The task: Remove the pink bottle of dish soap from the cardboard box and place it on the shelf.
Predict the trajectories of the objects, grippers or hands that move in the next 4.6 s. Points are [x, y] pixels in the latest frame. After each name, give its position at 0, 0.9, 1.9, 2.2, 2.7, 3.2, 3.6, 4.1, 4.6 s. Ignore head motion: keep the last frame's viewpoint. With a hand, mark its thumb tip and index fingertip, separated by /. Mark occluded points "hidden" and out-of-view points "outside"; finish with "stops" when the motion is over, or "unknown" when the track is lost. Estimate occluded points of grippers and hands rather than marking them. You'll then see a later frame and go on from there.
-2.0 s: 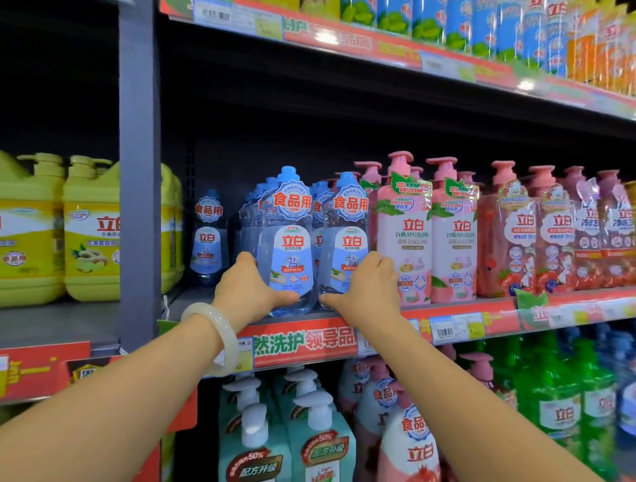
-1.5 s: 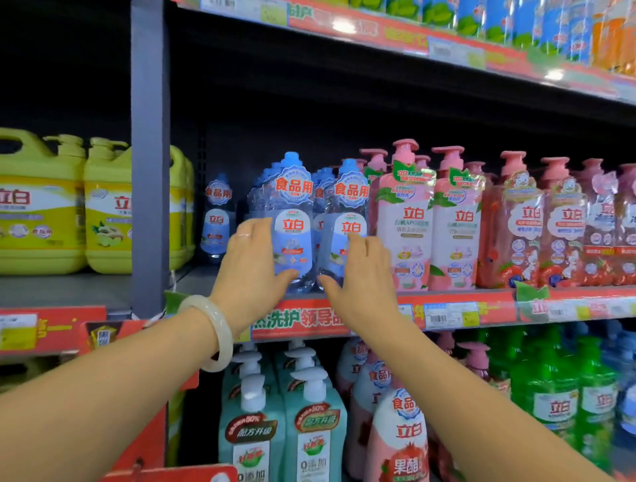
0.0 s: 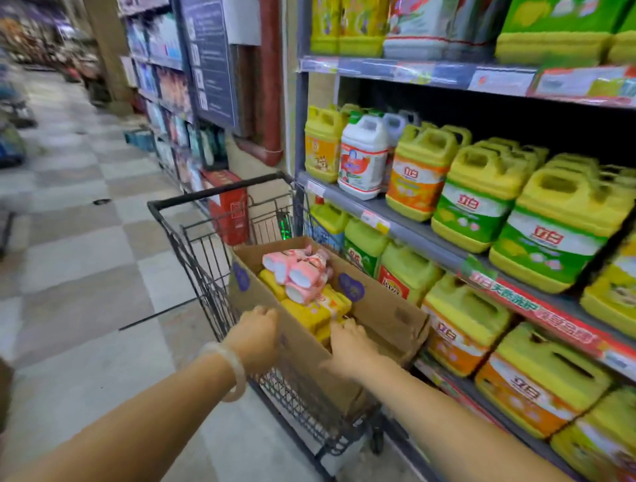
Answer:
pink pomegranate dish soap bottle: [309, 271] [303, 242] [310, 245] [312, 239] [365, 253] outside hidden hidden hidden
pink pomegranate dish soap bottle: [302, 289] [302, 289] [296, 304] [299, 286] [379, 294] outside outside hidden outside
left hand: [285, 346]/[276, 320] [293, 262]/[289, 255] [297, 266]/[295, 266] [286, 252]/[296, 258] [328, 270]/[353, 266] [535, 394]/[618, 368] outside unknown
right hand: [316, 363]/[334, 326] [309, 266]/[318, 273] [302, 266]/[308, 274] [301, 262]/[308, 272] [350, 287]/[379, 292] outside unknown

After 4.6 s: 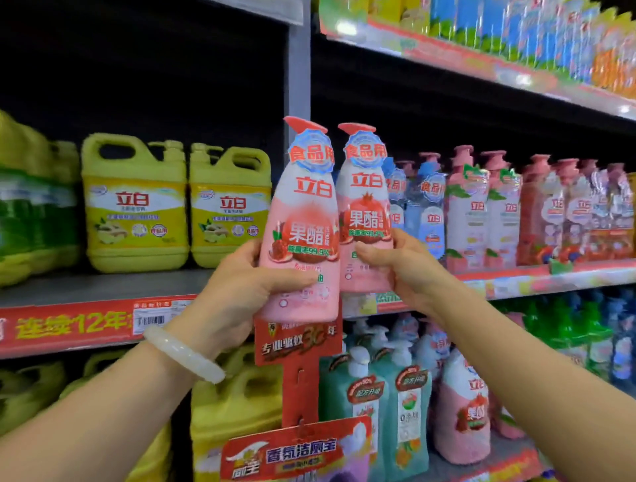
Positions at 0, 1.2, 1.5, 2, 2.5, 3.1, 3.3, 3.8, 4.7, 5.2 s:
pink pomegranate dish soap bottle: [365, 212] [351, 214] [331, 214] [327, 214] [325, 214] [330, 213] [349, 201] stops
pink pomegranate dish soap bottle: [302, 227] [274, 236] [273, 235] [275, 231] [270, 219] [270, 218] [272, 219] [347, 189] [337, 215] [344, 216]
left hand: [316, 288]/[307, 249] [299, 283]/[278, 254] [295, 283]/[279, 254] [295, 277]/[281, 250] [292, 263]/[274, 238] [292, 263]/[275, 238] [296, 264]/[275, 238] [364, 238]/[342, 213] [327, 242]/[309, 198] [341, 224]/[330, 215]
right hand: [352, 252]/[356, 238] [305, 257]/[307, 253] [295, 253]/[309, 247] [296, 256]/[316, 245] [294, 254]/[312, 244] [296, 248]/[312, 244] [304, 247]/[320, 248] [366, 210]/[336, 215] [329, 245]/[329, 249] [331, 253]/[336, 251]

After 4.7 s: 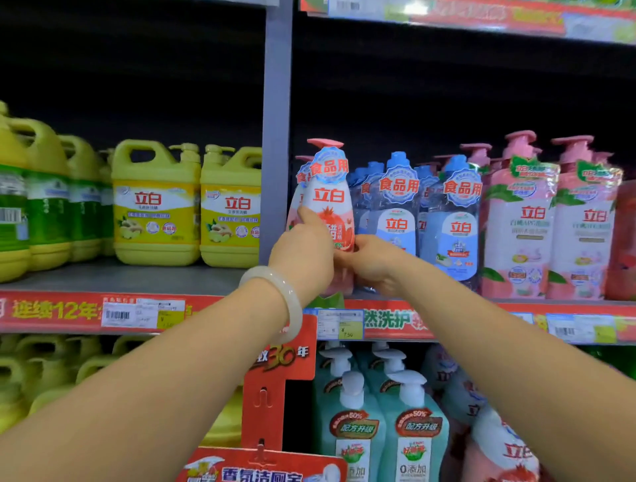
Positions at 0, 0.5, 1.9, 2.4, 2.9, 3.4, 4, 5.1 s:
left hand: [312, 249]/[296, 199] [315, 230]/[307, 219] [314, 261]/[276, 190] [315, 264]/[270, 190] [315, 266]/[269, 191] [314, 270]/[271, 192] [291, 268]/[248, 196] unknown
right hand: [317, 253]/[318, 258] [318, 262]/[332, 259] [317, 262]/[341, 245] [308, 266]/[341, 245] [306, 265]/[337, 245] [303, 261]/[326, 250] [290, 273]/[317, 249] unknown

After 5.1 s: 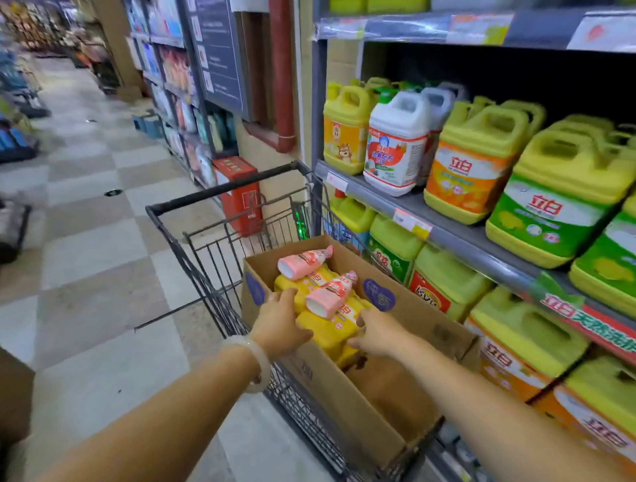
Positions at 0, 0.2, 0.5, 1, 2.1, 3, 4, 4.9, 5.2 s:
pink pomegranate dish soap bottle: [303, 262] [303, 262] [303, 262] [308, 258] [321, 264] hidden hidden hidden hidden
pink pomegranate dish soap bottle: [331, 294] [331, 294] [325, 283] [331, 289] [340, 283] hidden hidden hidden hidden
left hand: [312, 331]/[296, 290] [307, 300]/[294, 268] [291, 270]/[282, 251] [309, 256]/[299, 254] [310, 268]/[321, 273] unknown
right hand: [345, 341]/[358, 322] [333, 325]/[346, 313] [320, 286]/[332, 284] [323, 288]/[329, 295] [322, 285]/[339, 291] unknown

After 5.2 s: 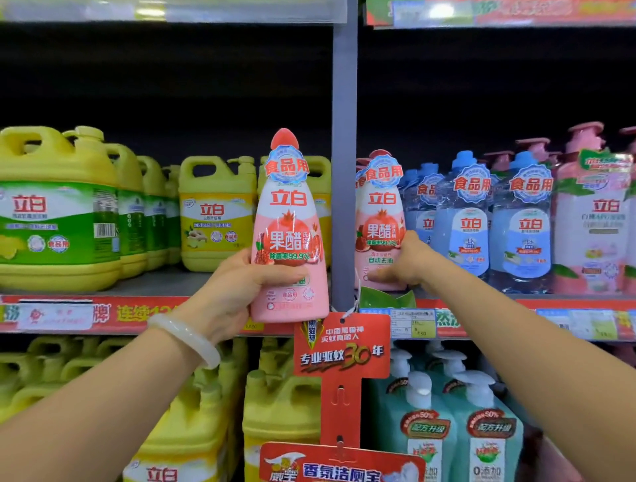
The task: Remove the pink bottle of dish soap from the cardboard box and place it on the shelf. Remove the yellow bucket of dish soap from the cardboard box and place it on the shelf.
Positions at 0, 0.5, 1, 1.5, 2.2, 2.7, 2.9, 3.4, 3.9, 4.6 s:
pink pomegranate dish soap bottle: [288, 234] [287, 236] [288, 238] [295, 238] [415, 195] [395, 224] [394, 222] [393, 222] [394, 222] [394, 233]
pink pomegranate dish soap bottle: [381, 225] [379, 223] [375, 225] [388, 207] [388, 207] [388, 207] [388, 207] [388, 207] hidden hidden
left hand: [306, 281]/[302, 253] [306, 284]/[304, 256] [307, 285]/[300, 256] [314, 288]/[305, 255] [435, 238]/[409, 207] [419, 255]/[373, 235] [392, 247]/[355, 225] [374, 251]/[371, 242] [373, 261]/[367, 250] outside/[96, 464]
right hand: [367, 270]/[395, 245] [366, 271]/[396, 243] [362, 268]/[386, 256] [372, 232]/[384, 249] [419, 252]/[420, 220] [404, 262]/[406, 243] [400, 263]/[413, 236] [389, 276]/[404, 243] [393, 279]/[408, 255] outside/[137, 449]

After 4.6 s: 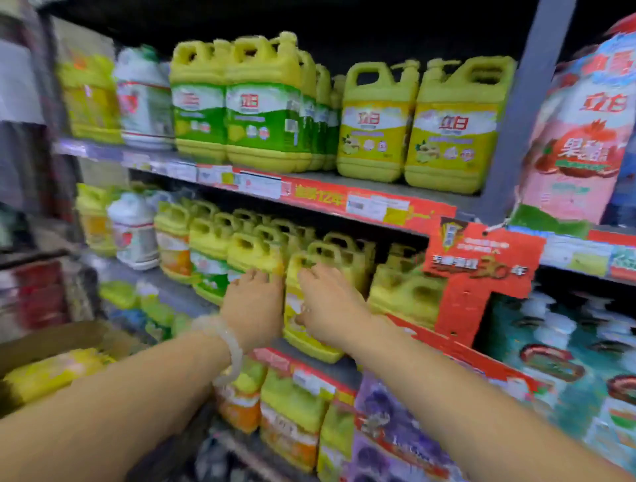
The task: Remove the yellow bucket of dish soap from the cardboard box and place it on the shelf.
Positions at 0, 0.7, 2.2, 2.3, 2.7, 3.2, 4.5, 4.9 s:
yellow dish soap jug: hidden outside [70, 401] [71, 405] [70, 404] [68, 357] [282, 142] [388, 95]
left hand: [284, 314]/[276, 280] outside unknown
right hand: [295, 309]/[300, 278] outside [56, 395]/[76, 420] [55, 401]/[74, 422] [58, 403]/[72, 416] [48, 362]/[87, 375] [246, 174]/[302, 158] [384, 116]/[414, 102]

